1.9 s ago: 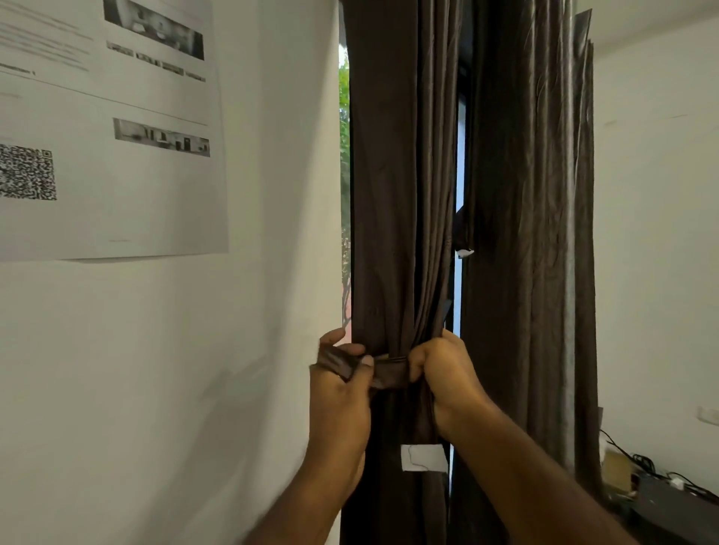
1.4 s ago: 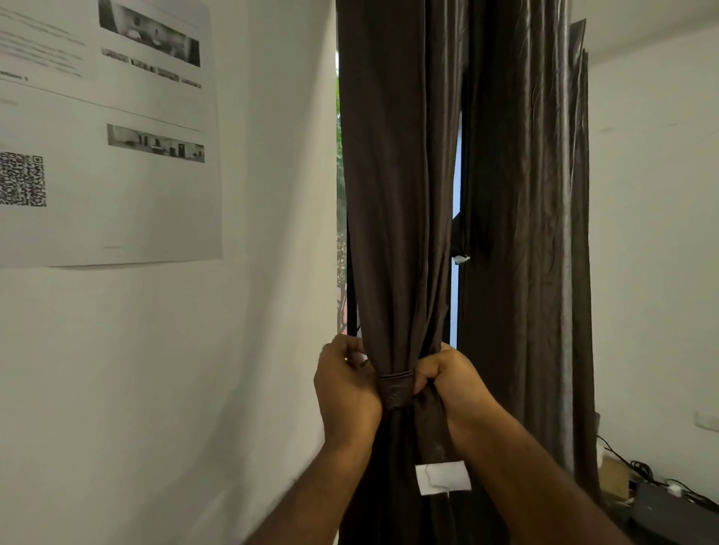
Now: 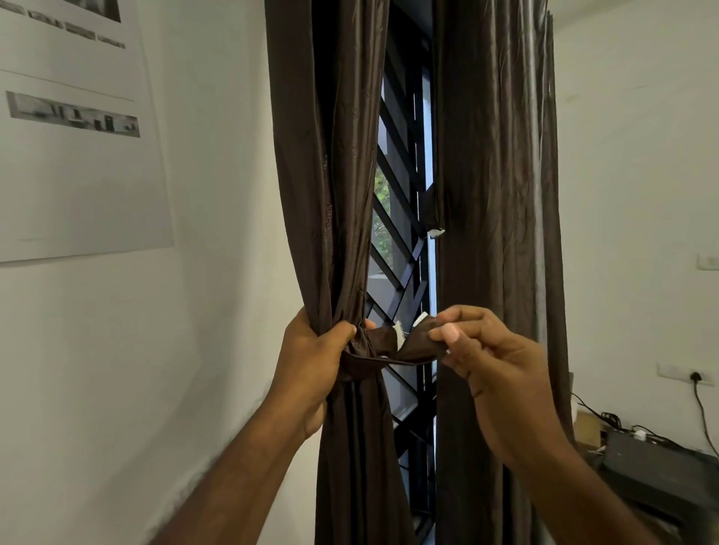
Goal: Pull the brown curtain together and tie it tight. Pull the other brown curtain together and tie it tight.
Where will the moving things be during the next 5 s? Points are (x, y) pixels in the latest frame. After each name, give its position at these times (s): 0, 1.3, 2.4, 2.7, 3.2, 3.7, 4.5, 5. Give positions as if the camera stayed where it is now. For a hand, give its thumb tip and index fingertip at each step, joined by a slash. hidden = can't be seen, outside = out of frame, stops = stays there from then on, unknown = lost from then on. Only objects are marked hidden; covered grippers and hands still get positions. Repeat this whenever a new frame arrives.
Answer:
dark brown curtain: (337, 258) (341, 260) (351, 261) (355, 259) (360, 247) (418, 106) stops
dark brown curtain: (483, 247) (483, 247) (483, 247) (483, 247) (483, 247) (483, 247) (483, 247) (467, 176)
left hand: (352, 324)/(358, 309) (375, 339)/(357, 310) (381, 326)/(363, 297) (381, 322)/(355, 294) (353, 298)/(316, 269) (512, 239)/(503, 229) (514, 235)/(481, 195) (487, 230)/(474, 214)
right hand: (443, 337)/(433, 331) (388, 361)/(379, 351) (399, 344)/(385, 335) (399, 348)/(380, 340) (420, 325)/(403, 325) (572, 247)/(559, 256) (558, 209)/(561, 210) (497, 216)/(494, 214)

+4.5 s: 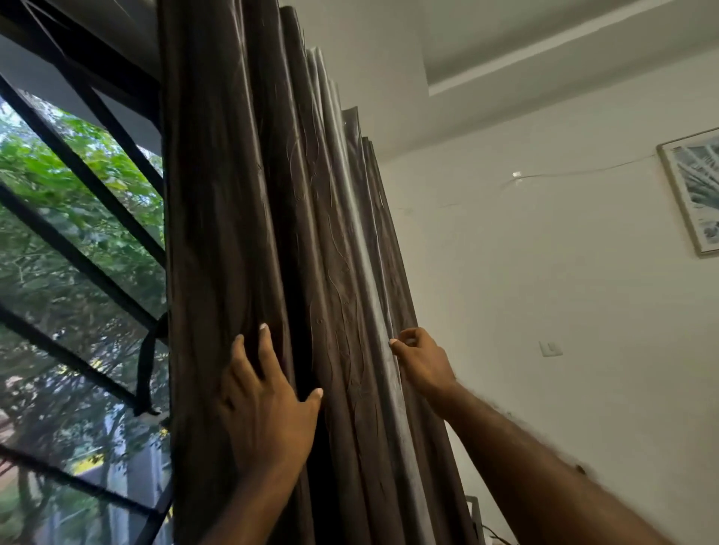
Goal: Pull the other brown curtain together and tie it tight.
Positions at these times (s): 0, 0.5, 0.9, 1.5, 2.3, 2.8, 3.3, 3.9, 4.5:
dark brown curtain: (264, 326) (270, 293) (262, 296) (112, 250) (228, 294) (227, 293) (229, 294) (255, 310) (234, 296)
left hand: (329, 392)/(265, 329) (299, 377)/(282, 351) (263, 379)/(243, 360) (96, 352)/(75, 330) (165, 366)/(167, 371) (218, 371)/(195, 340) (252, 363)/(246, 373) (162, 355)/(131, 331) (229, 274)/(233, 291)
right hand: (391, 335)/(398, 334) (326, 344)/(324, 341) (320, 330)/(326, 311) (93, 287)/(88, 283) (277, 302)/(262, 303) (259, 306)/(243, 300) (268, 298)/(254, 309) (275, 331)/(274, 300) (260, 295)/(270, 274)

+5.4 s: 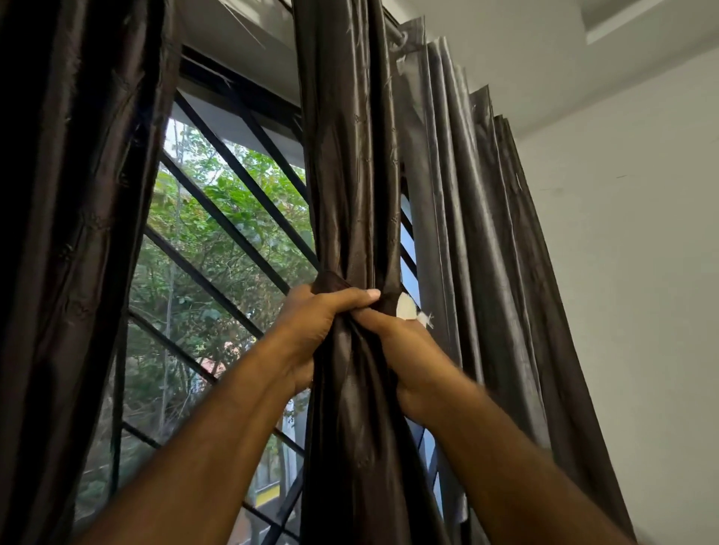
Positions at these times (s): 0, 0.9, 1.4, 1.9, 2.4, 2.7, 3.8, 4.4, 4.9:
dark brown curtain: (357, 287) (364, 310) (366, 311) (369, 308) (366, 307) (366, 310) (359, 313) (359, 317) (363, 302)
left hand: (375, 297)/(374, 293) (392, 312)/(398, 299) (393, 300)/(394, 295) (391, 290)/(397, 290) (390, 299)/(388, 288) (402, 303)/(386, 304) (386, 286)/(378, 296) (373, 305)/(384, 290) (453, 297)/(464, 290)
right hand: (351, 307)/(340, 302) (391, 319)/(422, 298) (412, 310)/(418, 304) (399, 304)/(397, 299) (392, 302)/(389, 295) (396, 301)/(388, 298) (383, 285)/(374, 299) (394, 301)/(381, 297) (440, 317)/(436, 302)

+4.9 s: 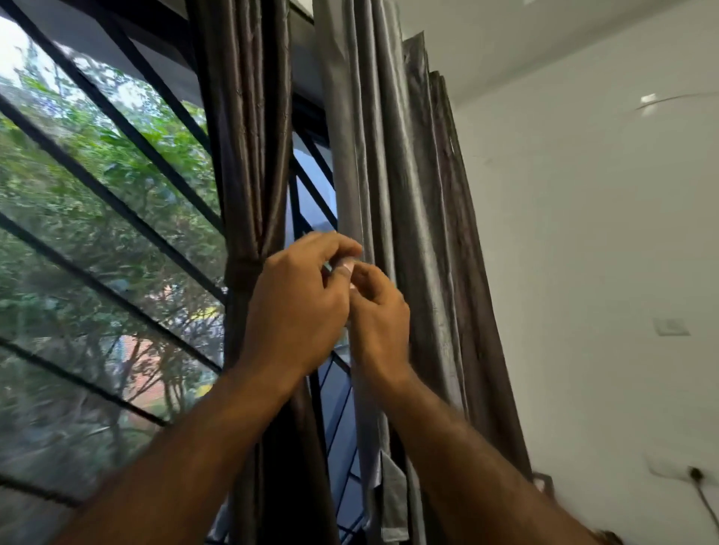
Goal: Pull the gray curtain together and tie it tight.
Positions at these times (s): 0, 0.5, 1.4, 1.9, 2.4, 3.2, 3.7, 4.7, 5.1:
gray curtain: (404, 258) (404, 258) (401, 264) (389, 249) (399, 246) (402, 235) (405, 232) (395, 237) (383, 242)
left hand: (348, 254)/(361, 246) (425, 299)/(396, 281) (388, 309)/(394, 257) (387, 305)/(380, 268) (384, 249)/(379, 281) (413, 256)/(410, 270) (420, 259)/(422, 259) (415, 264)/(415, 268) (368, 282)/(349, 246)
right hand: (343, 279)/(341, 263) (469, 295)/(466, 287) (434, 285)/(446, 277) (415, 273)/(413, 263) (411, 228)/(405, 221) (415, 263)/(409, 252) (414, 238)/(406, 248) (420, 232)/(407, 241) (400, 242)/(395, 241)

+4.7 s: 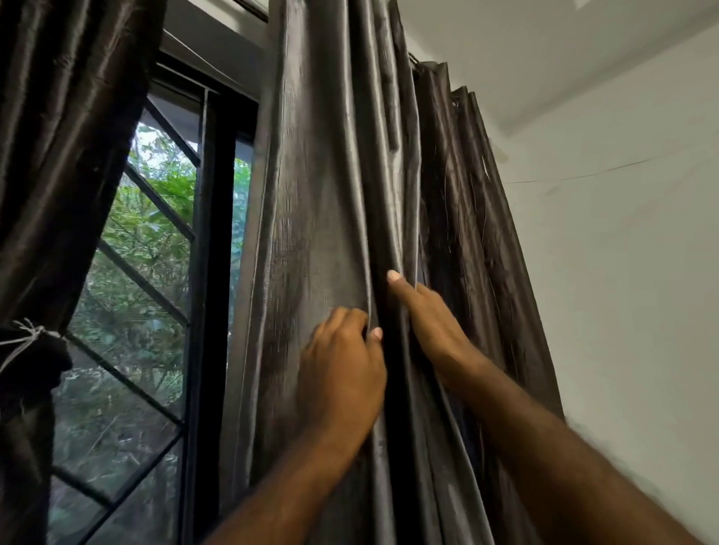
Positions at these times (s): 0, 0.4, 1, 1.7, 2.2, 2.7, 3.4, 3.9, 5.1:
gray curtain: (337, 281) (325, 290) (313, 314) (338, 408) (345, 485) (348, 503) (366, 540) outside outside
left hand: (373, 326)/(373, 334) (295, 353)/(267, 295) (300, 385)/(271, 289) (293, 513)/(268, 462) outside outside outside outside outside
right hand: (385, 274)/(375, 287) (357, 290)/(352, 288) (274, 306)/(284, 302) (348, 461)/(352, 418) outside outside outside outside outside

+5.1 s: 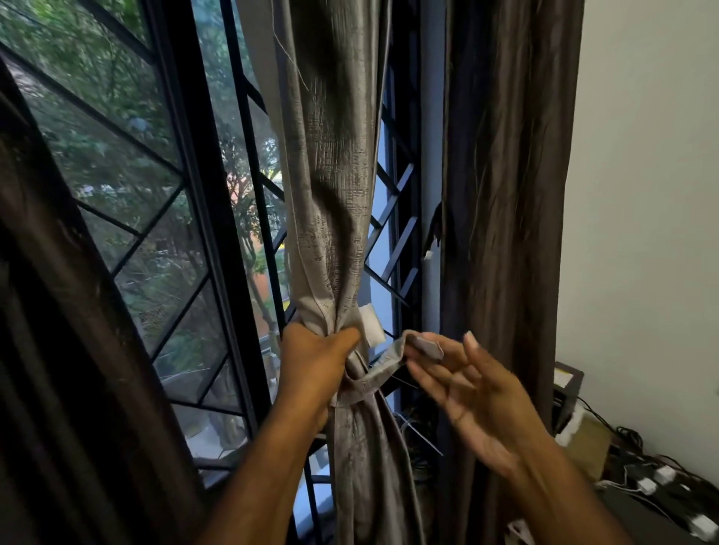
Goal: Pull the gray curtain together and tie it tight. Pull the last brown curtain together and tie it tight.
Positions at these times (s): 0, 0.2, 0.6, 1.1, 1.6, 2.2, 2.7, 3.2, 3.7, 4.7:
gray curtain: (331, 236) (328, 233) (326, 230) (326, 232) (324, 231) (335, 228) (333, 226) (335, 225) (348, 203) (348, 203)
left hand: (354, 333)/(356, 319) (360, 332)/(361, 319) (354, 331)/(355, 320) (355, 330)/(355, 317) (352, 332)/(354, 313) (377, 313)/(364, 309) (371, 313)/(359, 301) (373, 314)/(353, 295) (345, 279)/(311, 256) (531, 130)/(487, 72)
right hand: (447, 338)/(414, 344) (419, 331)/(406, 329) (397, 337)/(395, 326) (390, 327)/(382, 306) (368, 323)/(374, 309) (376, 336)/(376, 320) (371, 335)/(378, 328) (377, 319)/(365, 315) (389, 301)/(375, 296) (601, 103)/(622, 99)

